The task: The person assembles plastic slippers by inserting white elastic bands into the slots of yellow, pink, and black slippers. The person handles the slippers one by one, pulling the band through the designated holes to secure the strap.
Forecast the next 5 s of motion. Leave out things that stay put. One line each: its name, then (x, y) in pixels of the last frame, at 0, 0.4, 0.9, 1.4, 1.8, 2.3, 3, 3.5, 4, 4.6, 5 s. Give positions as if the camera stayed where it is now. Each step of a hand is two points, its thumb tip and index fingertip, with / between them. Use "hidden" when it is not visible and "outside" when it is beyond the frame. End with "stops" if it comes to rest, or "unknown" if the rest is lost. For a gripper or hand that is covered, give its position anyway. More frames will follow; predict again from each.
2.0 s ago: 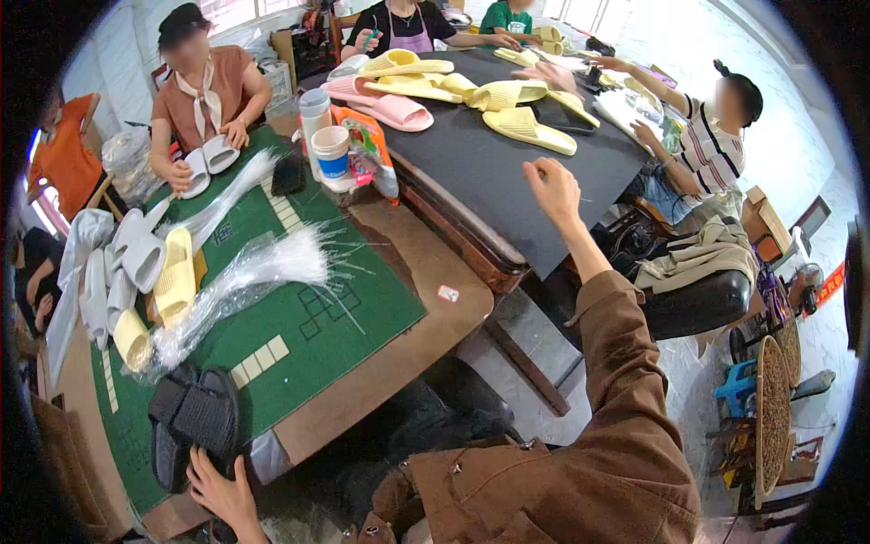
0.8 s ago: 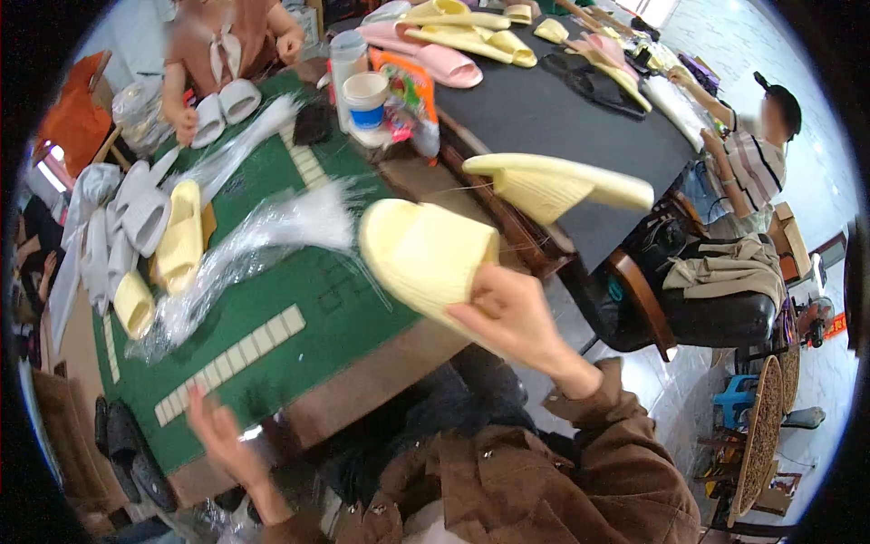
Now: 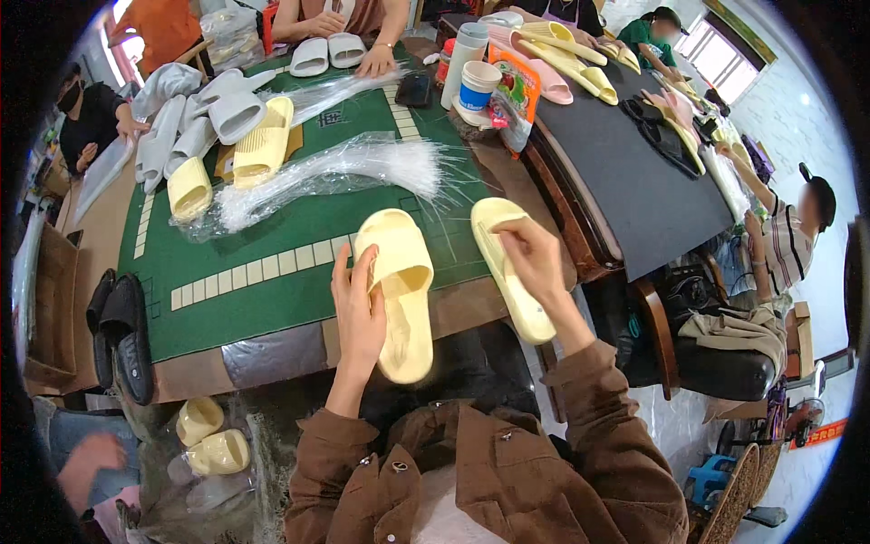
yellow slipper: (397, 292) (399, 297) (337, 302) (348, 301) (353, 306) (356, 311) (355, 311) (356, 312) (366, 306) (339, 300) (190, 322)
yellow slipper: (511, 269) (512, 269) (418, 281) (410, 283) (406, 286) (411, 294) (409, 290) (407, 291) (413, 294) (405, 285) (238, 302)
left hand: (373, 290)/(368, 248) (365, 293)/(368, 250) (307, 311)/(298, 268) (325, 311)/(310, 269) (335, 239)/(335, 217) (348, 217)/(347, 215) (338, 211)/(345, 210) (340, 215)/(344, 215) (371, 242)/(364, 214) (366, 276)/(368, 234) (197, 300)/(193, 265)
right hand: (498, 241)/(496, 234) (535, 256)/(539, 225) (444, 263)/(444, 225) (440, 265)/(439, 229) (374, 210)/(363, 200) (364, 215)/(367, 216) (374, 202)/(369, 199) (373, 200)/(369, 195) (381, 196)/(379, 190) (626, 205)/(619, 200) (624, 219)/(621, 215)

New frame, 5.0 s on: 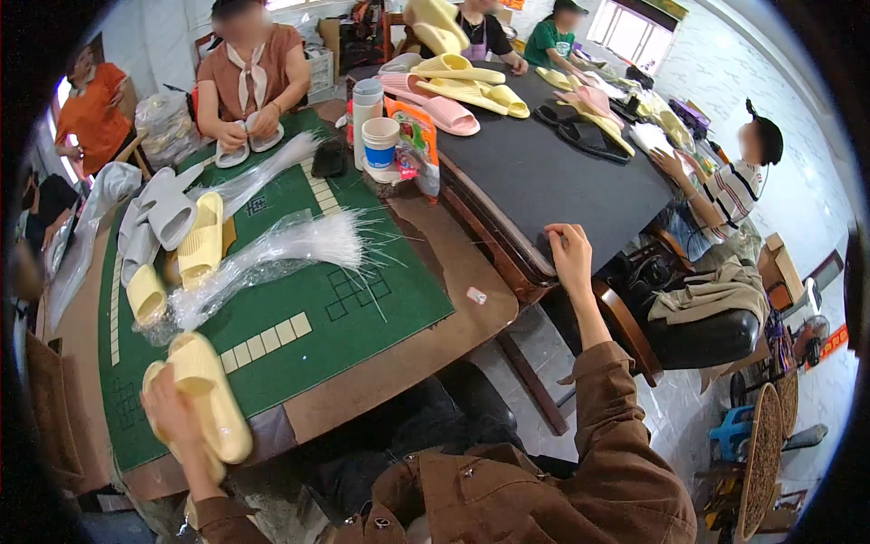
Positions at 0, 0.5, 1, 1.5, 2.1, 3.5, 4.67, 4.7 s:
yellow slipper: (174, 419) (113, 433) hidden hidden hidden hidden (113, 444) (113, 444)
yellow slipper: (211, 396) (130, 411) stops
black slipper: (591, 139) (591, 139) (591, 139) (595, 144) (519, 206) (533, 232) (271, 396) (273, 393)
black slipper: (560, 116) (560, 116) (560, 116) (560, 116) (515, 154) (306, 335) stops
yellow slipper: hidden (606, 128) (606, 128) (606, 128) (606, 128) (555, 158) (378, 286) (378, 286)
yellow slipper: hidden hidden hidden hidden (580, 99) (562, 131) (447, 242) (445, 240)
left hand: (176, 398)/(165, 366) (104, 415)/(88, 399) (331, 350)/(339, 318) (422, 343)/(424, 305) unknown
right hand: (554, 230)/(550, 228) (565, 229)/(558, 228) (604, 175)/(605, 173) (600, 142)/(612, 146) (540, 215)/(548, 209) (553, 162)/(556, 167) (415, 253)/(418, 250) (405, 254)/(407, 250)

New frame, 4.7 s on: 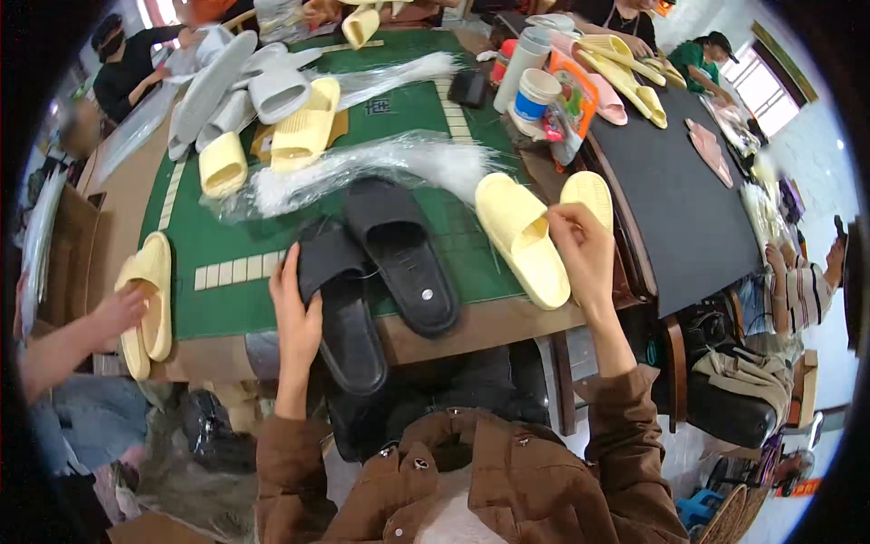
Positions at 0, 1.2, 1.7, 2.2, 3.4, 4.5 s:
black slipper: (340, 305) (371, 321) (371, 321) (371, 321) (387, 323) (352, 316)
black slipper: (401, 256) (401, 256) (401, 256) (401, 256) (454, 306) (430, 303)
yellow slipper: (587, 220) (586, 253) stops
thin white band: hidden hidden (415, 304) (466, 324) (396, 207) hidden
left hand: (312, 295)/(296, 247) (455, 347)/(460, 304) (333, 340)/(353, 344) (424, 339)/(440, 336) (391, 214)/(386, 203) (412, 284)/(429, 256)
right hand: (545, 217)/(546, 213) (424, 334)/(395, 307) (501, 280)/(484, 271) (451, 246)/(440, 227) (407, 206)/(404, 204) (576, 175)/(558, 177)

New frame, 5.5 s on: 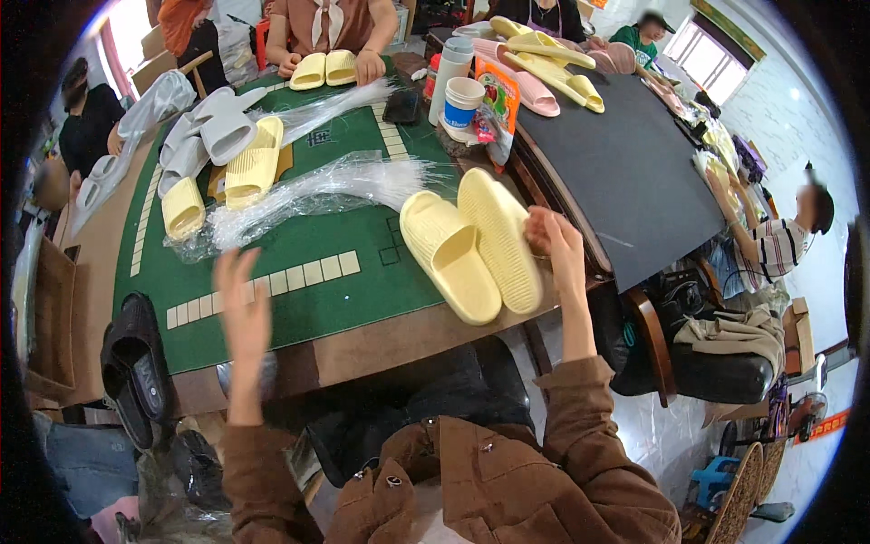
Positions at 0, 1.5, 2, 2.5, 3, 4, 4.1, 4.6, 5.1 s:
yellow slipper: (450, 256) (334, 317) (335, 316) (334, 314) (287, 337) (351, 317) stops
yellow slipper: (500, 239) (457, 254) (409, 266) (402, 268) (354, 321) (415, 292) stops
bundle of white bands in plastic wrap: (302, 193) (302, 193) (302, 193) (302, 193) (302, 193) (302, 193) (302, 193) (290, 198) (300, 213)
left hand: (260, 284)/(253, 252) (316, 317)/(322, 273) (317, 316)/(321, 271) (310, 317)/(314, 272) (257, 345)/(259, 295) (380, 279)/(363, 254) (389, 282)/(371, 259) (390, 277)/(373, 253) (308, 226)/(300, 174)
right hand: (548, 213)/(530, 214) (504, 264)/(477, 249) (479, 257)/(449, 248) (427, 247)/(427, 216) (382, 302)/(373, 259) (373, 219)/(383, 203) (371, 204)/(384, 172) (394, 191)/(394, 175) (429, 221)/(418, 155)

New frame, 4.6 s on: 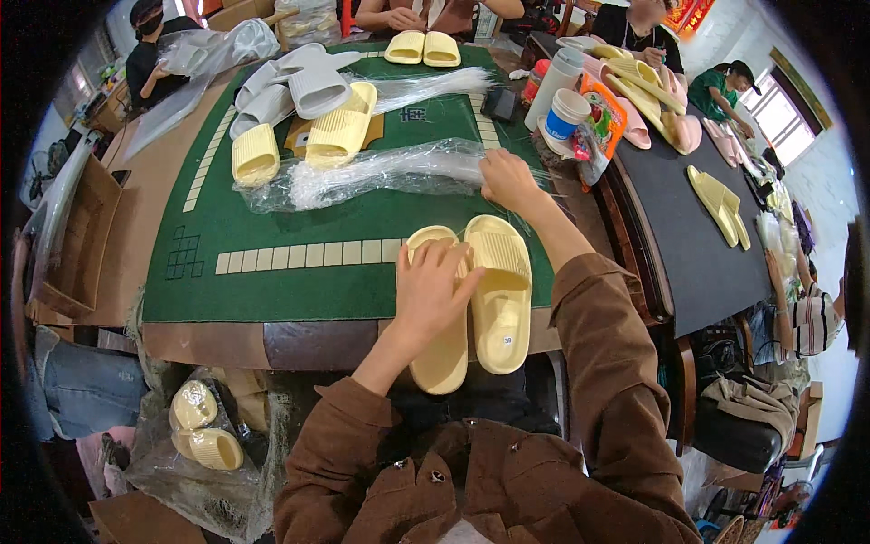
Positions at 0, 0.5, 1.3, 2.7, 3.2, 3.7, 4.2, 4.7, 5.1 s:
yellow slipper: (436, 310) (432, 307) (432, 307) (432, 307) (432, 307) (436, 305) (243, 303) (148, 310) (150, 313)
yellow slipper: (499, 292) (499, 292) (499, 292) (499, 292) (499, 292) (504, 302) (297, 290) (179, 288) (180, 288)
yellow slipper: hidden hidden (653, 154) (653, 154) (653, 154) (655, 149) (660, 144) (734, 223) (598, 241)
yellow slipper: hidden hidden hidden (640, 91) (640, 91) (640, 91) (640, 91) (676, 187) (568, 312)
bundle of white bands in plastic wrap: (381, 170) (390, 187) (350, 211) (493, 165) (473, 130) stops
left hand: (473, 273)/(461, 246) (393, 203)/(395, 149) (406, 209)/(420, 177) (434, 197)/(440, 169) (452, 208)/(454, 186) (479, 297)/(495, 263) (253, 283)/(268, 245) (155, 282)/(151, 251) (334, 283)/(342, 247)
right hand: (484, 187)/(487, 172) (513, 226)/(516, 158) (482, 195)/(474, 186) (592, 223)/(597, 212) (538, 201)/(556, 168) (656, 189)/(673, 172) (677, 180)/(680, 176) (747, 248)/(736, 246) (652, 279)/(633, 269)

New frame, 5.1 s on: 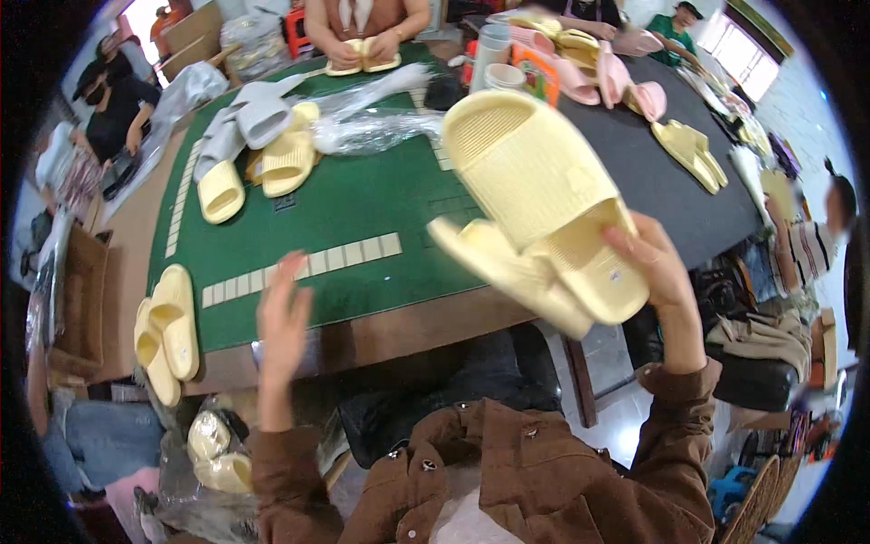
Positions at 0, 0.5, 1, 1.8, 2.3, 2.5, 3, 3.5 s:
yellow slipper: (541, 201) (454, 249) (448, 260) (459, 265) stops
yellow slipper: (506, 276) (397, 334) (354, 325) (392, 289) stops
left hand: (303, 294)/(304, 260) (415, 352)/(397, 293) (331, 333)/(312, 293) (376, 291)/(375, 246) (383, 288)/(380, 246) (387, 278)/(378, 245) (428, 259)/(428, 247) (406, 266)/(415, 245)
right hand: (606, 228)/(588, 222) (487, 258)/(473, 252) (482, 270)/(477, 251) (487, 254)/(488, 238) (491, 221)/(481, 195) (454, 262)/(435, 254) (431, 294)/(428, 291) (455, 284)/(442, 283)

